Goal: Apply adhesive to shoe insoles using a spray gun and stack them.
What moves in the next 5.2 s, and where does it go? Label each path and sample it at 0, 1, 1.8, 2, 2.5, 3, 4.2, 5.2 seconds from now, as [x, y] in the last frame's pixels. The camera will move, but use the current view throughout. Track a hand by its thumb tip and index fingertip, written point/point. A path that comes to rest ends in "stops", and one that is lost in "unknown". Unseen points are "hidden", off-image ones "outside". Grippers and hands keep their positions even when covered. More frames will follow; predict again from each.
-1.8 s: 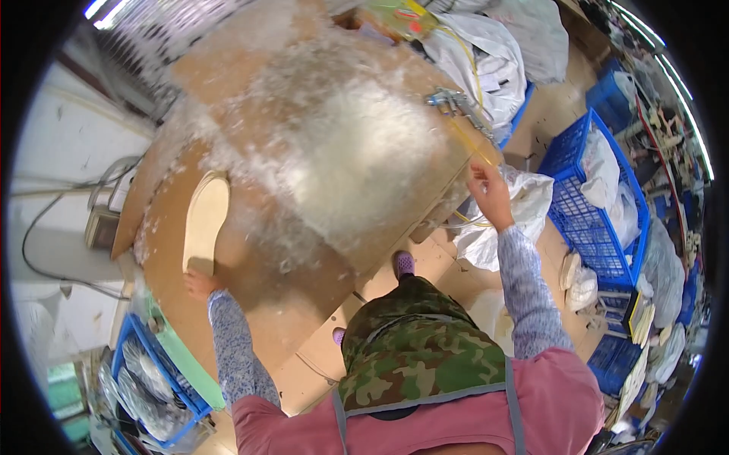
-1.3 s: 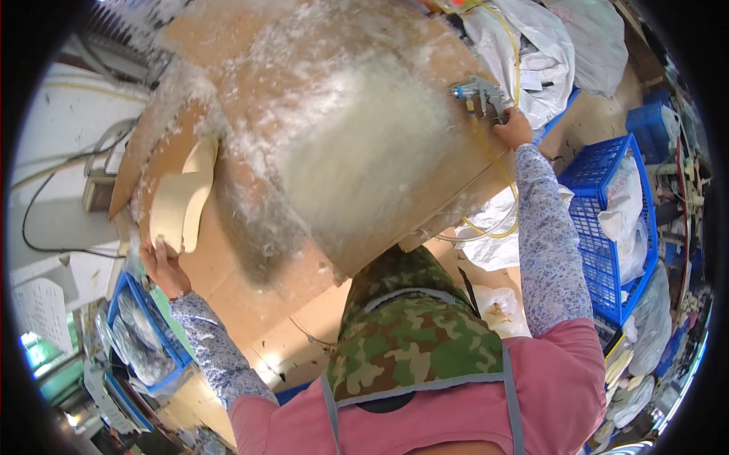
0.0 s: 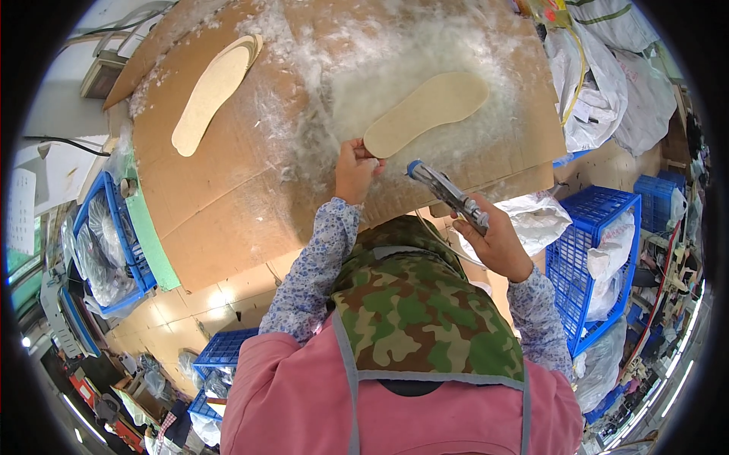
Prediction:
metal spray gun with blue nozzle: [448, 191] [519, 145] [464, 178] [475, 171] [507, 142] [459, 176] [520, 135] [535, 133]
right hand: [458, 223]/[460, 205] [511, 177]/[515, 162] [470, 212]/[471, 193] [478, 202]/[480, 185] [502, 174]/[507, 157] [468, 207]/[466, 182] [514, 164]/[516, 151] [526, 159]/[531, 146]

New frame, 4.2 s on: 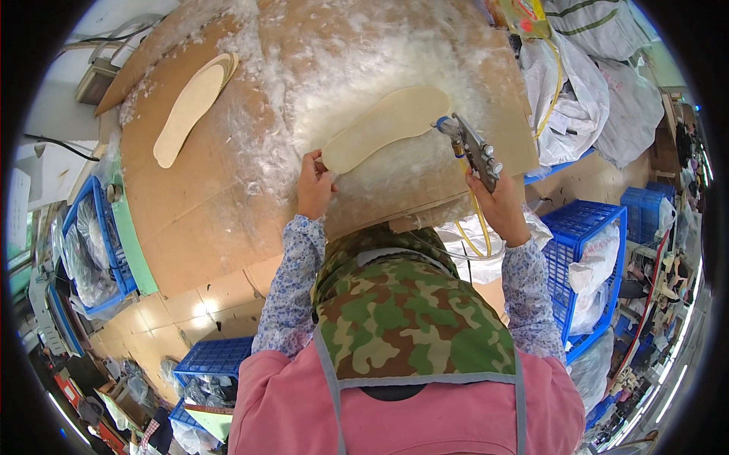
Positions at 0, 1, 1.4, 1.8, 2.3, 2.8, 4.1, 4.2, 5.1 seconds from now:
metal spray gun with blue nozzle: [473, 147] [488, 145] [474, 166] [438, 190] [440, 190] [491, 166] [458, 179] [474, 192] [444, 200]
cream shoe insole: [386, 125] [387, 125] [386, 126] [387, 126] [386, 126] [386, 124] [178, 231] stops
cream shoe insole: [187, 114] [187, 114] [187, 114] [187, 114] [187, 114] [187, 114] [212, 98] [212, 100] [405, 134]
left hand: [331, 172]/[325, 154] [331, 172]/[326, 153] [331, 172]/[326, 153] [331, 172]/[327, 154] [330, 171]/[327, 153] [330, 166]/[326, 148] [180, 151]/[170, 152] [172, 147]/[160, 149] [346, 170]/[342, 155]
right hand: [471, 177]/[474, 164] [485, 172]/[491, 159] [471, 195]/[477, 181] [442, 220]/[446, 202] [442, 222]/[447, 201] [484, 196]/[490, 177] [452, 217]/[453, 193] [462, 230]/[462, 208] [447, 234]/[451, 211]

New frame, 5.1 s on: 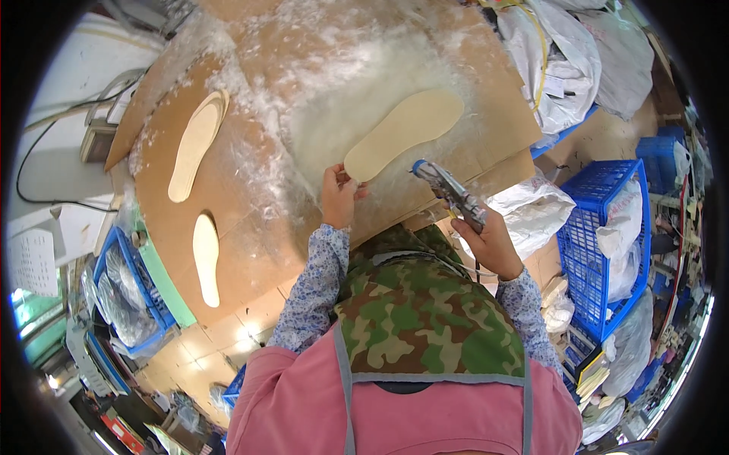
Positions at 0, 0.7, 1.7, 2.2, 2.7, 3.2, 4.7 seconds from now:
metal spray gun with blue nozzle: [450, 191] [435, 188] [496, 147] [448, 188] [493, 158] [479, 174] [476, 185]
right hand: [458, 224]/[458, 201] [446, 215]/[445, 196] [494, 175]/[501, 163] [458, 215]/[459, 198] [490, 190]/[494, 173] [482, 203]/[487, 187] [480, 214]/[484, 198]

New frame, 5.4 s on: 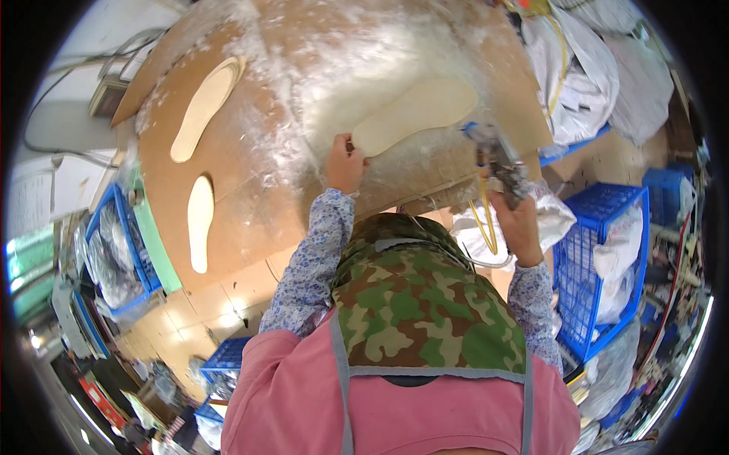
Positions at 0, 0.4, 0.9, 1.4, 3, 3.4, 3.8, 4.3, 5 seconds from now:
metal spray gun with blue nozzle: [496, 159] [495, 143] [437, 148] [471, 178] [418, 180] [436, 165] [445, 160] [433, 169] [487, 140]
cream shoe insole: [415, 113] [271, 136] [205, 220] stops
cream shoe insole: [203, 111] [203, 111] [203, 111] [212, 104] [397, 118] stops
left hand: [358, 151]/[356, 138] [234, 195]/[225, 177] [210, 278]/[198, 279] [192, 147]/[178, 140] [344, 165]/[338, 148] stops
right hand: [489, 197]/[490, 181] [492, 179]/[489, 159] [441, 181]/[435, 166] [462, 214]/[462, 195] [432, 209]/[429, 188] [444, 194]/[445, 176] [453, 189]/[455, 171] [444, 197]/[444, 179] [486, 169]/[493, 154]

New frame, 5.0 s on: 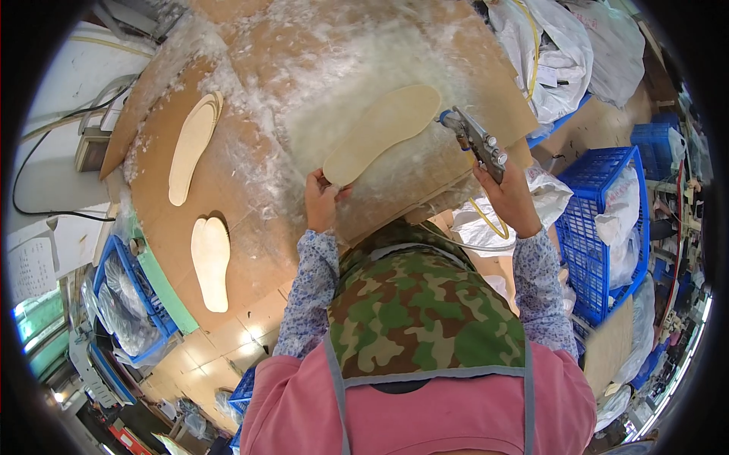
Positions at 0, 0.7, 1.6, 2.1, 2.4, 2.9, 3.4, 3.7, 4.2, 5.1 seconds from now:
metal spray gun with blue nozzle: [475, 140] [461, 171] [466, 166] [493, 146] [443, 147] [412, 157] [461, 194] [474, 186] [415, 210] [433, 180]
cream shoe insole: [382, 130] [382, 130] [382, 128] [306, 156] [216, 253] [229, 267] stops
cream shoe insole: [190, 152] [190, 152] [190, 152] [190, 152] [190, 152] [190, 152] [189, 148] [284, 108] [377, 136] [379, 135]
left hand: [334, 185]/[328, 170] [335, 184]/[328, 169] [336, 180]/[330, 165] [276, 214]/[260, 190] [227, 312]/[211, 298] [197, 239]/[186, 232] [167, 182]/[161, 179] [232, 161]/[226, 151] [330, 193]/[320, 177] [332, 187]/[323, 171]
right hand: [479, 168]/[483, 152] [468, 199]/[472, 182] [471, 199]/[473, 178] [488, 184]/[486, 162] [450, 183]/[447, 160] [419, 191]/[417, 173] [463, 227]/[461, 210] [475, 215]/[472, 200] [434, 235]/[429, 208] [446, 206]/[446, 189]

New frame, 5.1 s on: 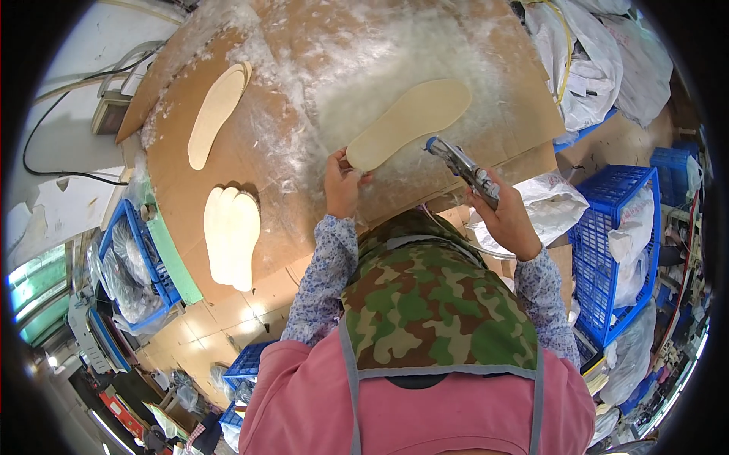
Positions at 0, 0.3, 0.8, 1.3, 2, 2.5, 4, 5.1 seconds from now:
metal spray gun with blue nozzle: [462, 168] [441, 190] [471, 162] [503, 146] [474, 181] [446, 197] [431, 150] [481, 181]
cream shoe insole: [409, 121] [408, 121] [408, 121] [407, 121] [407, 121] [408, 122] [248, 238] [248, 238]
cream shoe insole: [214, 117] [214, 117] [214, 117] [214, 117] [214, 117] [214, 117] [214, 117] [418, 118]
left hand: [357, 166]/[349, 149] [357, 168]/[348, 150] [358, 169]/[347, 148] [355, 169]/[346, 150] [355, 168]/[346, 149] [355, 168]/[349, 150] [219, 216]/[207, 206] [369, 159]/[363, 148]
right hand: [473, 196]/[474, 179] [457, 217]/[456, 194] [479, 191]/[481, 172] [504, 175]/[510, 159] [481, 208]/[484, 192] [457, 227]/[458, 207] [439, 184]/[438, 171] [488, 213]/[489, 189]

